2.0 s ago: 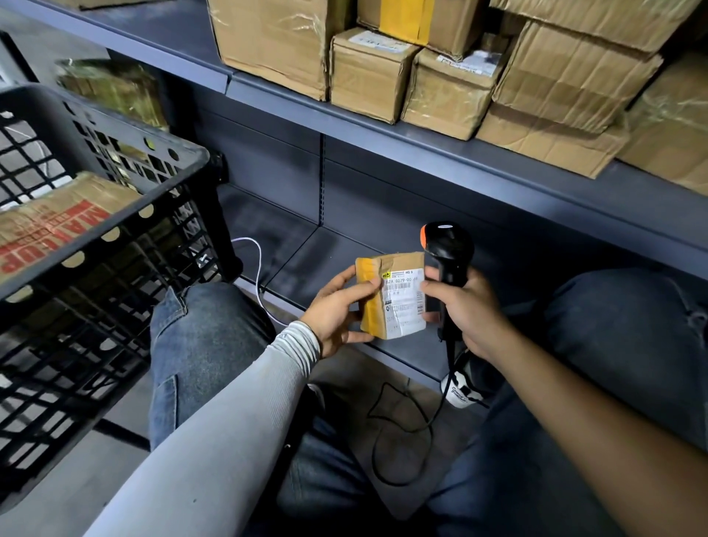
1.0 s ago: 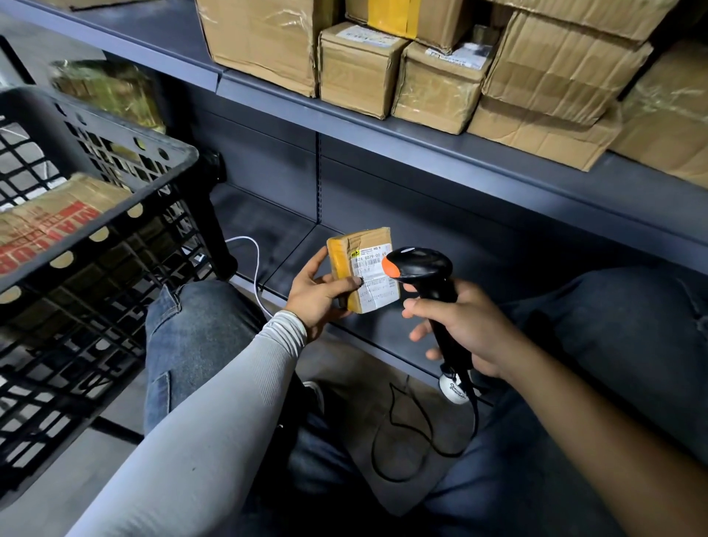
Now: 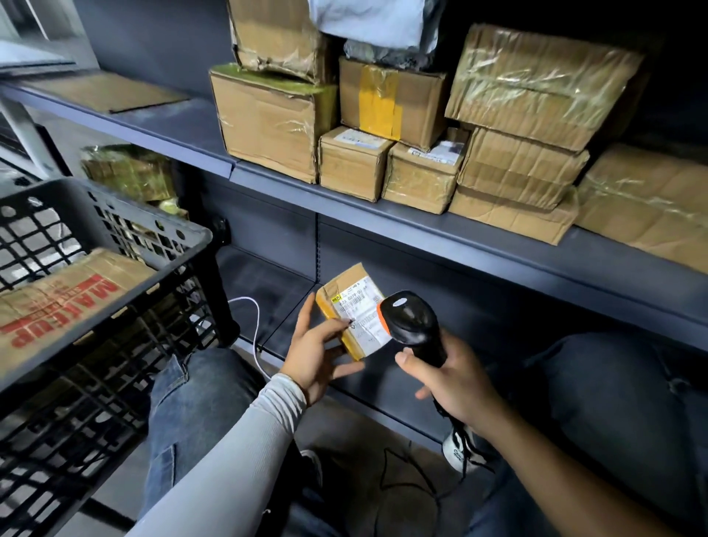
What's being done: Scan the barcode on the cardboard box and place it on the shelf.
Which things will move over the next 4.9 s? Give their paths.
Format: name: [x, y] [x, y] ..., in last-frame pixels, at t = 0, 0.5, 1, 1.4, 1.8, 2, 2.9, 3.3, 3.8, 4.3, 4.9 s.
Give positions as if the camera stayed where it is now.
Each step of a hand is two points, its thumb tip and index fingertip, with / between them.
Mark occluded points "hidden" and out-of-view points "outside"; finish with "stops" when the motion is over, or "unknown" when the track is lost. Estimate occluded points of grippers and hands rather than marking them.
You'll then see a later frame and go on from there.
black and orange barcode scanner: [416, 332] [461, 285] [587, 265] outside outside outside outside [616, 271] [373, 236] [40, 184] [55, 259]
small cardboard box with yellow tape: [354, 311] [393, 256] [502, 225] [601, 238] [622, 241] [628, 243] [621, 231] [596, 232] stops
left hand: [350, 326]/[326, 293] [399, 269]/[375, 250] [521, 251]/[470, 222] [641, 240]/[570, 241] [629, 286]/[618, 209] [637, 293]/[652, 213] [638, 275]/[634, 216] [550, 291]/[537, 238] [314, 250]/[291, 205] [53, 250]/[4, 208] [89, 339]/[55, 290]
right hand: [399, 357]/[403, 348] [434, 311]/[446, 272] [552, 280]/[565, 254] [662, 264]/[670, 262] [695, 256]/[703, 256] [706, 276]/[702, 291] [673, 253]/[678, 248] [595, 293]/[606, 278] [363, 262]/[374, 241] [59, 220]/[57, 190] [89, 264]/[75, 249]

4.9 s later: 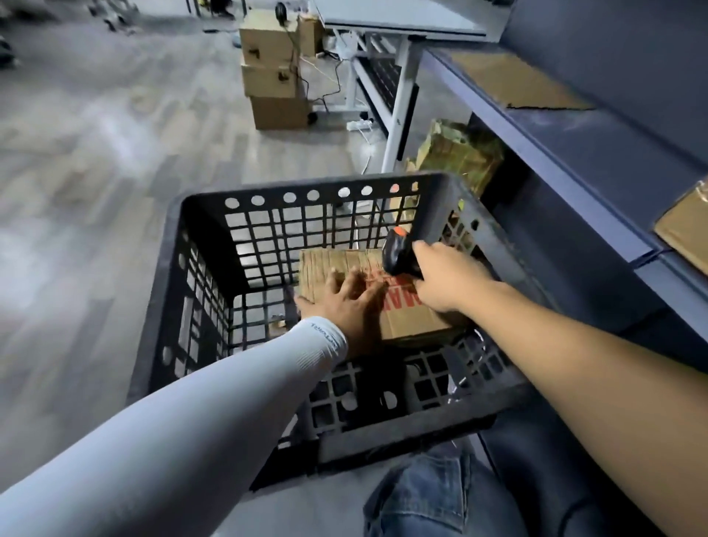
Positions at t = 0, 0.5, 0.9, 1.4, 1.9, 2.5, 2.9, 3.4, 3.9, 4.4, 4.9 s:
black and orange barcode scanner: [402, 255] [409, 260] [420, 247] [470, 172] outside hidden outside outside outside outside outside
cardboard box with red MAKEUP print: [378, 297] [374, 293] [360, 286] [365, 218] outside outside outside outside outside outside outside
left hand: [380, 339]/[381, 276] [381, 342]/[377, 283] [365, 340]/[362, 277] [369, 303]/[371, 200] outside outside outside outside outside outside outside
right hand: [424, 277]/[419, 252] [415, 289]/[410, 267] [406, 274]/[412, 260] [446, 220]/[455, 196] outside outside outside outside outside outside outside

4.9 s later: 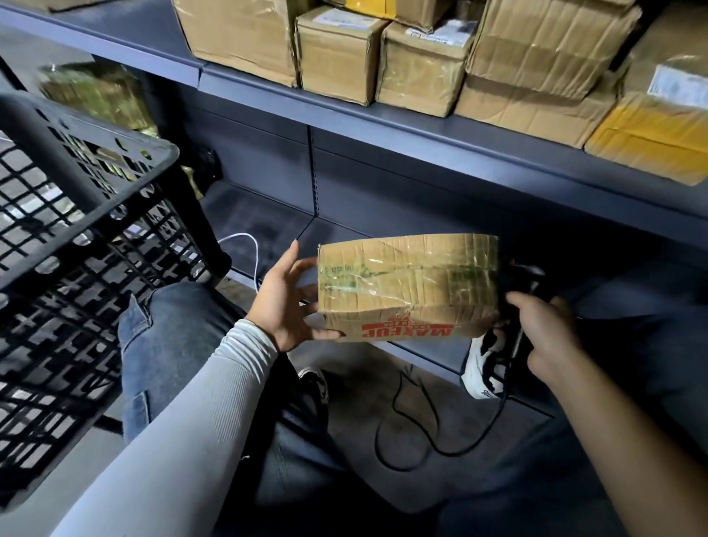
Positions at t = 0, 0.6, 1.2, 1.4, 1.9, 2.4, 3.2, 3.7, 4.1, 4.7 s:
black and orange barcode scanner: [522, 283] [516, 283] [531, 283] [522, 287] [485, 321] [462, 313] [436, 298] [439, 301] [443, 292] [473, 267]
cardboard box with red MAKEUP print: [408, 287] [404, 284] [421, 278] [414, 264] [390, 255] [358, 248] [355, 294] [355, 298] [356, 291] [332, 246]
left hand: [301, 246]/[330, 266] [323, 273]/[319, 258] [338, 288]/[337, 246] [328, 258]/[342, 266] [334, 255]/[313, 251] [320, 251]/[268, 249] [330, 271]/[321, 230] [332, 272]/[313, 228] [321, 259]/[301, 226] [265, 242]/[249, 221]
right hand: [504, 294]/[514, 295] [489, 272]/[478, 278] [500, 286]/[494, 290] [491, 292]/[487, 294] [449, 318]/[451, 322] [433, 312]/[433, 317] [414, 321]/[414, 312] [417, 325]/[413, 310] [417, 311]/[421, 304] [444, 295]/[444, 284]

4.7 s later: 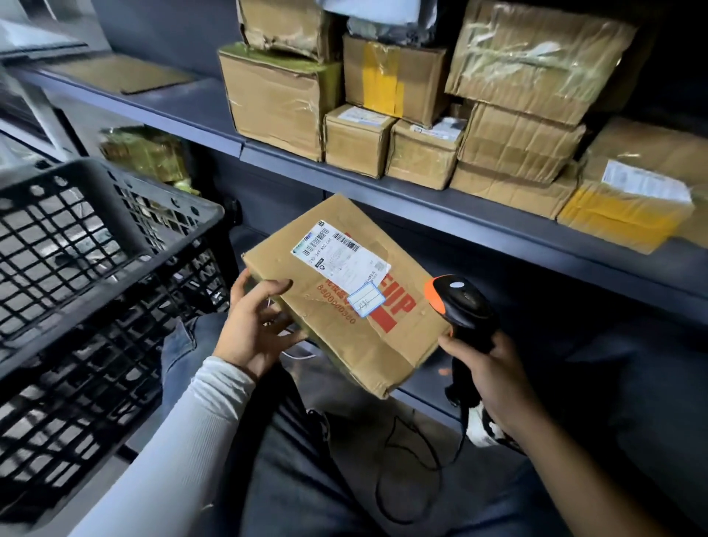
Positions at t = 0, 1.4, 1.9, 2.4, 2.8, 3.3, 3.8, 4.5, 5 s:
black and orange barcode scanner: [465, 316] outside outside outside outside outside outside outside outside
cardboard box with red MAKEUP print: [346, 293] [550, 206] outside outside outside outside outside outside outside
left hand: [292, 288]/[277, 269] [485, 243]/[430, 182] [594, 281]/[547, 192] [706, 286]/outside outside outside outside outside outside
right hand: [441, 339]/[441, 330] [649, 322]/[659, 299] outside outside outside outside outside outside outside

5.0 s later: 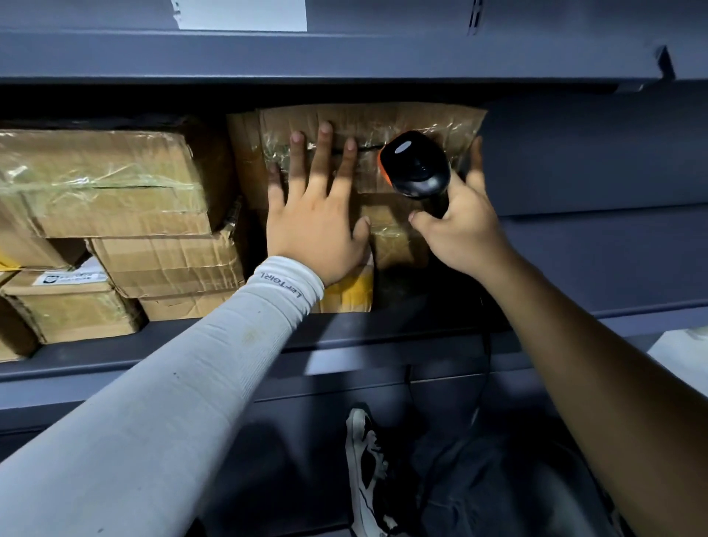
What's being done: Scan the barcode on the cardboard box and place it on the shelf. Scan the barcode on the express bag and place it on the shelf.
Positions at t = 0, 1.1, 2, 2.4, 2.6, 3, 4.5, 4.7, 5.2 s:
black and orange barcode scanner: [418, 173] [456, 215] outside hidden hidden hidden hidden hidden hidden
cardboard box with red MAKEUP print: [371, 150] [351, 149] hidden hidden hidden hidden hidden hidden hidden
left hand: [364, 219]/[346, 140] [418, 249]/[396, 193] outside outside unknown
right hand: [412, 211]/[423, 153] [434, 254]/[436, 229] outside unknown

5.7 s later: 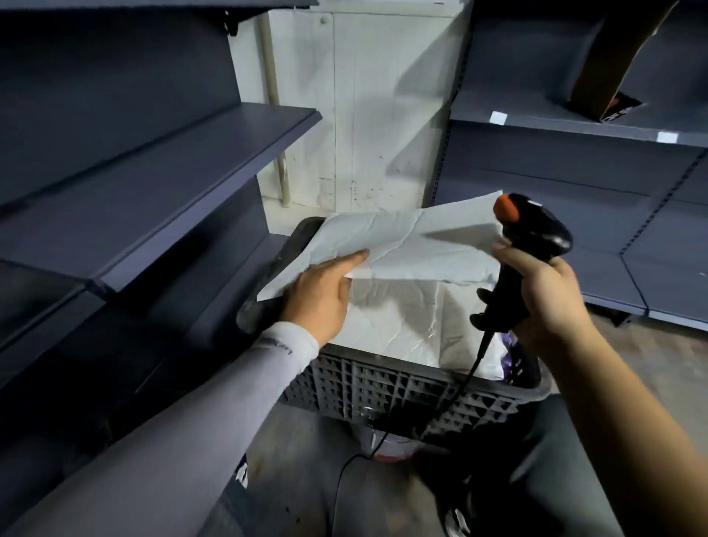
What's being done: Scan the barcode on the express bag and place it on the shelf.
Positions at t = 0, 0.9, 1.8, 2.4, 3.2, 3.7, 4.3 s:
black and orange barcode scanner: [528, 244] [463, 265] [390, 296] [362, 271] [383, 247] [299, 289] [319, 312]
white padded express bag: [393, 246] [322, 182] [361, 289] [348, 261] [340, 259] [322, 224] [320, 253]
left hand: [338, 277]/[363, 250] [278, 195]/[297, 193] [294, 277]/[292, 264] [282, 257]/[281, 230] [284, 255]/[283, 228] [267, 242]/[253, 213] [249, 260]/[223, 248]
right hand: [490, 249]/[491, 246] [438, 271]/[431, 257] [366, 313]/[367, 306] [341, 284]/[339, 273] [364, 266]/[368, 274] [299, 316]/[286, 291] [333, 342]/[328, 289]

